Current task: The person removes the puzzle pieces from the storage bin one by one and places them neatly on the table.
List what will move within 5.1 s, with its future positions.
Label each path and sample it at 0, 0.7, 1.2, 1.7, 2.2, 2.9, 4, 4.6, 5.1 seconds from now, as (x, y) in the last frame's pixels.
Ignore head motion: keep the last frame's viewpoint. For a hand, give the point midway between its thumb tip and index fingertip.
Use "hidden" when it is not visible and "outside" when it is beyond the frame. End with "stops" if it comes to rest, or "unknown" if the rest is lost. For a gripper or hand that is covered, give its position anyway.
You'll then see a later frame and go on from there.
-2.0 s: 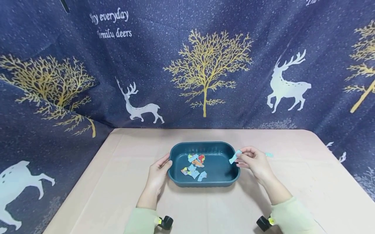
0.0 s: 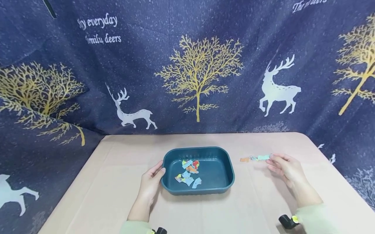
light blue puzzle piece: (264, 157) (274, 157) (274, 157) stops
right hand: (271, 155) (281, 154) (281, 155) (281, 156) (287, 157) (271, 152) (246, 150) (235, 151) (226, 151)

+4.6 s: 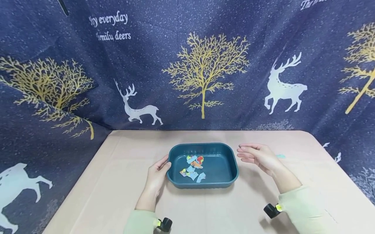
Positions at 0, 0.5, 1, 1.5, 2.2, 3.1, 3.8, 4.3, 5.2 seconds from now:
blue and yellow patterned puzzle piece: (188, 174) (188, 174) (188, 174) (188, 174) (188, 174) (188, 174) (190, 174) (194, 169) (216, 158)
right hand: (240, 147) (231, 147) (221, 150) (205, 157) (192, 161) (190, 176) (193, 174) (197, 166) (219, 153)

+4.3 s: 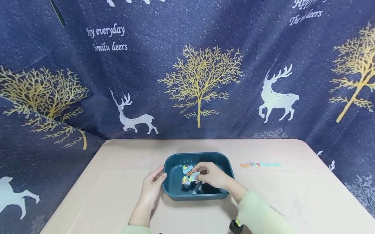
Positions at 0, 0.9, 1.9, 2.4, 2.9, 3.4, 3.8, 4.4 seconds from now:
blue and yellow patterned puzzle piece: (190, 178) (212, 166) (237, 162) (247, 164) (256, 164) (268, 162) (278, 161) (288, 159)
right hand: (193, 176) (215, 161) (242, 158) (251, 160) (263, 161) (276, 159) (286, 157) (296, 156)

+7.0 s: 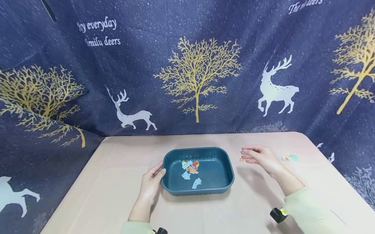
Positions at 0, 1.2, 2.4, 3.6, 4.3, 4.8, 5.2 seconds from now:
curved light blue puzzle piece: (196, 183) (196, 183) (197, 183) (214, 165) (243, 160) (253, 166) (251, 167)
right hand: (244, 149) (200, 164) (197, 183) (218, 166) (248, 161) (257, 167) (255, 167)

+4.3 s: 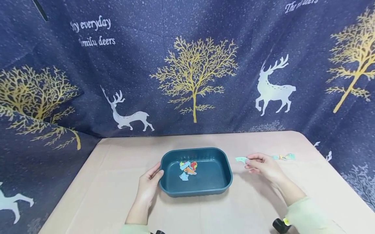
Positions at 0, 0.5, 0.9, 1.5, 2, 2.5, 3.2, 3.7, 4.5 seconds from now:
curved light blue puzzle piece: (241, 160) (251, 166) (250, 167) (244, 167) stops
right hand: (246, 161) (255, 166) (253, 167) (248, 161) (231, 155) (206, 154) (192, 167) (192, 169) (195, 166)

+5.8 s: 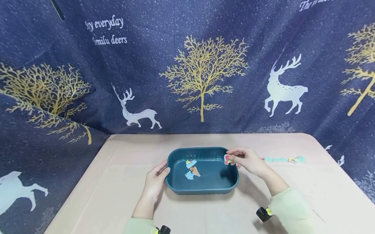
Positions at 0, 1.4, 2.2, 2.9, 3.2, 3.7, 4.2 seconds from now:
red and yellow puzzle piece: (229, 159) (255, 164) (264, 164) (264, 167) (264, 168) (264, 168) hidden
right hand: (229, 156) (256, 163) (266, 162) (270, 162) (273, 159) (256, 150) (238, 151)

